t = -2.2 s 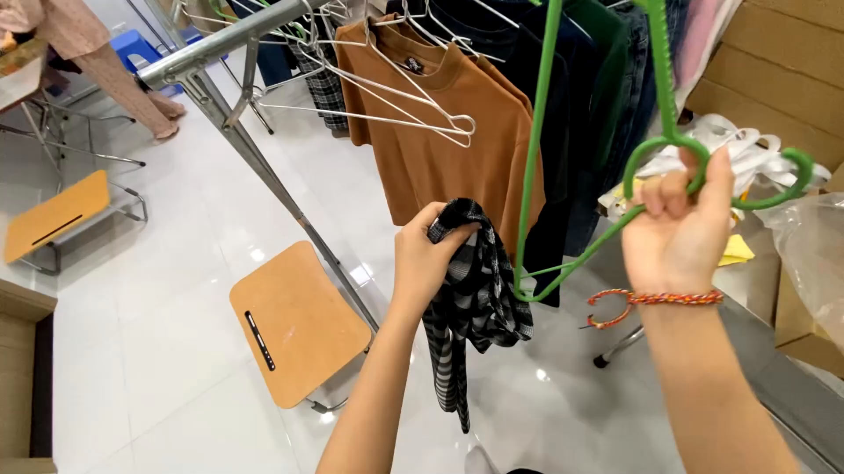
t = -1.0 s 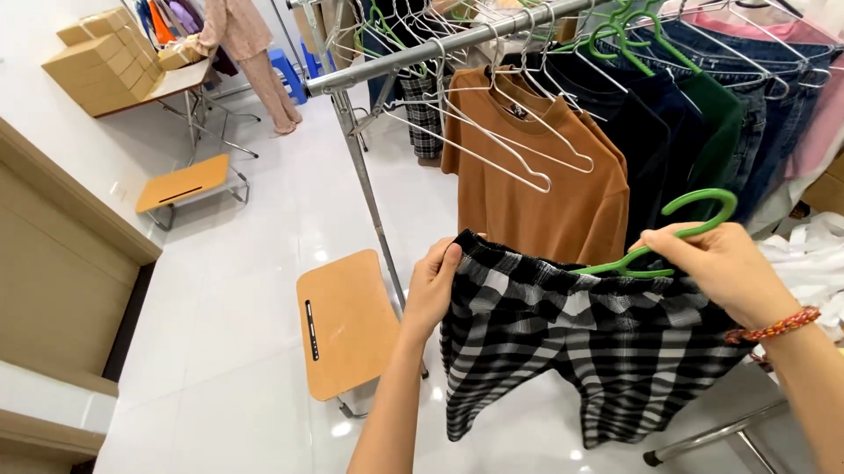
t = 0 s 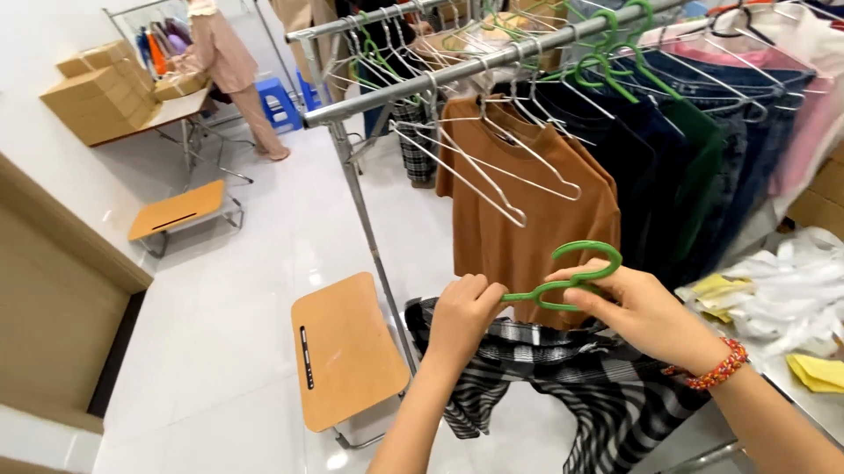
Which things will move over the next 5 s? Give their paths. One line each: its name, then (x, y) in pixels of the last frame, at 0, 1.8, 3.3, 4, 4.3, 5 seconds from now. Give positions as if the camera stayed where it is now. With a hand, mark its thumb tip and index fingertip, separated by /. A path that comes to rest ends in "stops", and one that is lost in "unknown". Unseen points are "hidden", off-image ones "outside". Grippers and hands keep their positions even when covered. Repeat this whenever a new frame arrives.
black and white plaid pants: (567, 382) (771, 457) (681, 207) (600, 165) (634, 145) (634, 145)
green plastic hanger: (561, 292) (704, 282) (631, 101) (574, 76) (567, 70) (567, 70)
brown T-shirt on wire hanger: (527, 204) (527, 204) (517, 247) (528, 235) (547, 224) (530, 229)
black top on wire hanger: (622, 171) (622, 171) (542, 225) (547, 227) (579, 238) (570, 245)
left hand: (507, 298)/(498, 296) (639, 294)/(628, 263) (543, 173)/(556, 171) (526, 117)/(511, 113) (542, 121)/(535, 138) (516, 124)/(523, 137)
right hand: (571, 301)/(555, 290) outside (721, 177)/(690, 163) (582, 137)/(585, 110) (555, 142)/(547, 126) (533, 144)/(540, 152)

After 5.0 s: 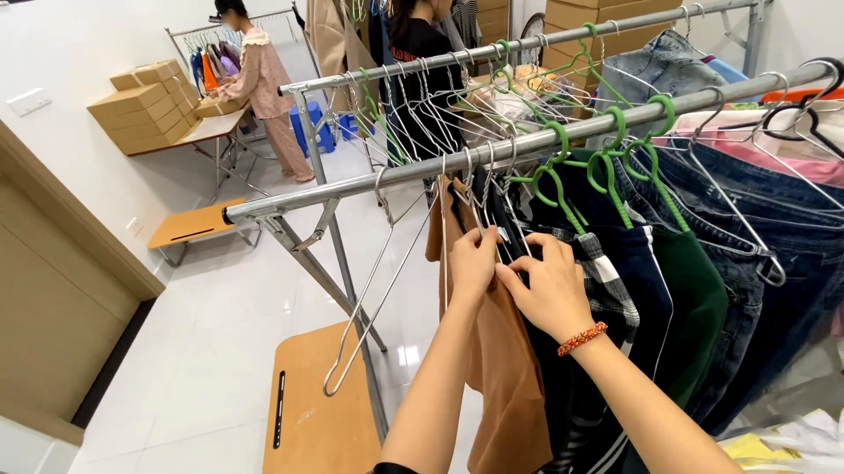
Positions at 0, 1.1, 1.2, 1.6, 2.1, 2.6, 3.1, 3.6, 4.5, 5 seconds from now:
brown T-shirt on wire hanger: (501, 349) (502, 362) (502, 361) (494, 351) (468, 384) stops
black top on wire hanger: (554, 369) (568, 357) (568, 363) (558, 349) (497, 322) stops
left hand: (491, 233)/(499, 246) (475, 238)/(490, 238) (472, 236)/(486, 236) (498, 264)/(471, 237) (726, 470)/(753, 463) outside outside outside outside outside
right hand: (501, 268)/(513, 274) (516, 271)/(524, 279) (512, 272)/(522, 279) (540, 292)/(540, 274) outside/(673, 457) outside outside outside outside outside

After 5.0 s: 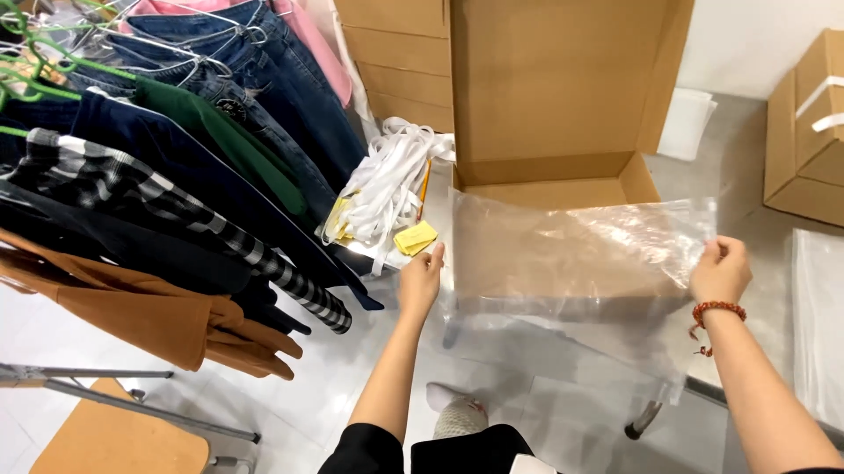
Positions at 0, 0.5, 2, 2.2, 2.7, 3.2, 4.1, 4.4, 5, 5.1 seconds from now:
clear plastic zip bag: (580, 270) (577, 264) (405, 379) (279, 470) (304, 464) (332, 458) outside outside outside outside
left hand: (441, 249)/(436, 270) (423, 280)/(426, 274) (351, 321)/(348, 318) (288, 354)/(284, 346) outside outside outside outside (192, 473)/outside outside
right hand: (715, 247)/(713, 242) (716, 224)/(718, 212) (423, 296)/(414, 268) (294, 366)/(293, 371) (307, 346)/(308, 358) (325, 347)/(328, 353) (373, 387)/(376, 378) (300, 386)/(299, 372) (232, 446)/(226, 442) (225, 450)/(219, 448)

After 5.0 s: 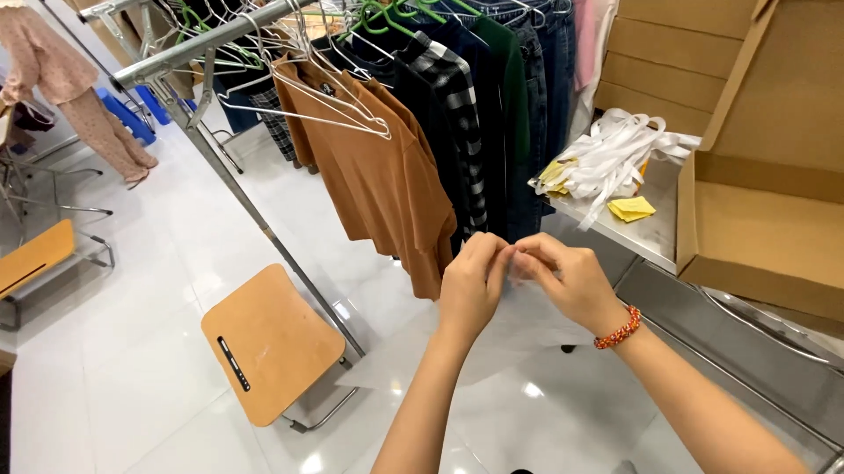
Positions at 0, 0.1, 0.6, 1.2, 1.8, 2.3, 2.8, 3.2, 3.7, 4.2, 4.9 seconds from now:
clear plastic zip bag: (468, 336) (470, 339) (483, 318) (437, 310) (569, 315) (622, 319) (606, 262) (613, 252) (632, 305) outside outside
left hand: (513, 249)/(508, 262) (511, 244)/(506, 259) (362, 236)/(367, 247) (291, 260)/(295, 272) (448, 294)/(436, 273) (488, 254)/(491, 239) (494, 224)/(496, 221) (485, 246)/(466, 183) (497, 248)/(497, 231) (757, 352)/(755, 353) outside
right hand: (518, 258)/(510, 256) (517, 255)/(508, 255) (596, 262)/(588, 260) (543, 304)/(539, 319) (634, 243)/(622, 248) (749, 240)/(717, 243) (767, 223)/(759, 217) (753, 236)/(762, 166) (778, 287)/(763, 265) outside outside

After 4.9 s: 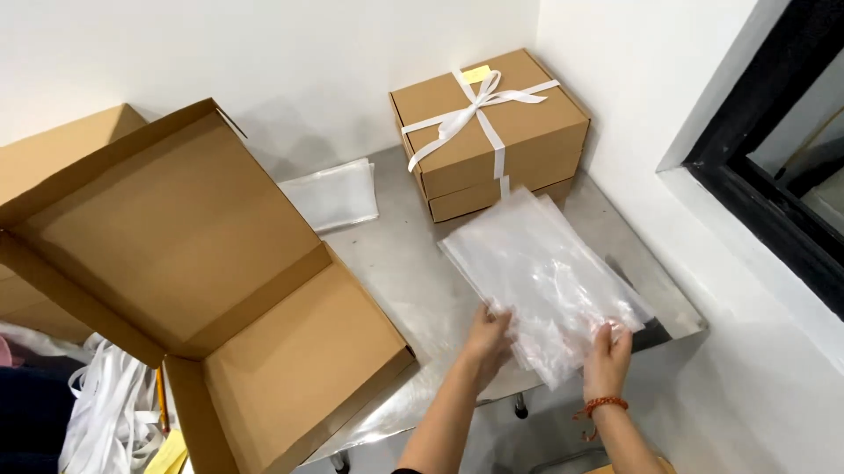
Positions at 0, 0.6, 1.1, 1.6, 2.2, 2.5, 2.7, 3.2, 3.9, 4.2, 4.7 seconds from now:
clear plastic zip bag: (554, 290) (554, 287) (544, 283) (569, 237) stops
cardboard box with hinged lid: (237, 309) (237, 309) (237, 309) (237, 309) (237, 309) (258, 304) (271, 293) (316, 335) (332, 353) (341, 349) (315, 341)
left hand: (505, 313)/(492, 296) (513, 305)/(497, 294) (507, 315)/(480, 294) (297, 351)/(295, 339) (222, 424)/(219, 413) (210, 415)/(216, 404) (201, 409)/(201, 398) (152, 444)/(152, 420) outside/(252, 452) outside/(270, 459) outside/(193, 434)
right hand: (603, 323)/(600, 328) (596, 342)/(607, 337) (579, 317)/(605, 303) (409, 268)/(406, 257) (310, 211)/(314, 193) (328, 220)/(331, 205) (343, 221)/(346, 214) (404, 229)/(413, 222) (448, 308)/(440, 308) (459, 322)/(451, 327) (435, 277)/(412, 256)

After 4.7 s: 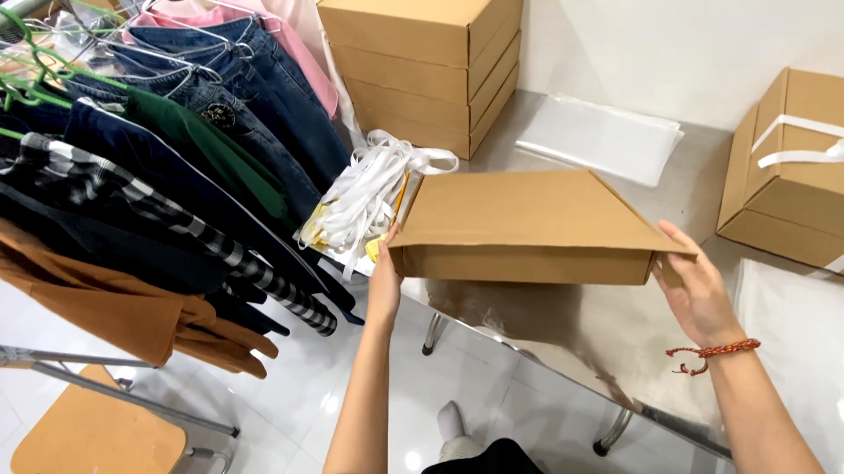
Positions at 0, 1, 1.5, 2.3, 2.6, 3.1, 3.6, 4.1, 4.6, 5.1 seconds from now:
cardboard box with hinged lid: (527, 230) (508, 121) (519, 127) (568, 137) (580, 44) outside outside outside outside (446, 13)
left hand: (381, 241)/(400, 226) (377, 100)/(390, 89) (395, 102)/(401, 100) (415, 138)/(413, 131) (366, 95)/(390, 94) (317, 24)/(309, 23) (330, 12)/(318, 1) (344, 20)/(330, 8) (364, 29)/(333, 20) (404, 61)/(377, 46)
right hand: (671, 261)/(659, 226) (676, 97)/(672, 83) (678, 99)/(644, 104) (676, 158)/(705, 105) (694, 169)/(755, 114) (466, 62)/(508, 3) (439, 35)/outside (443, 36)/outside (444, 46)/(494, 14) (429, 118)/(434, 88)

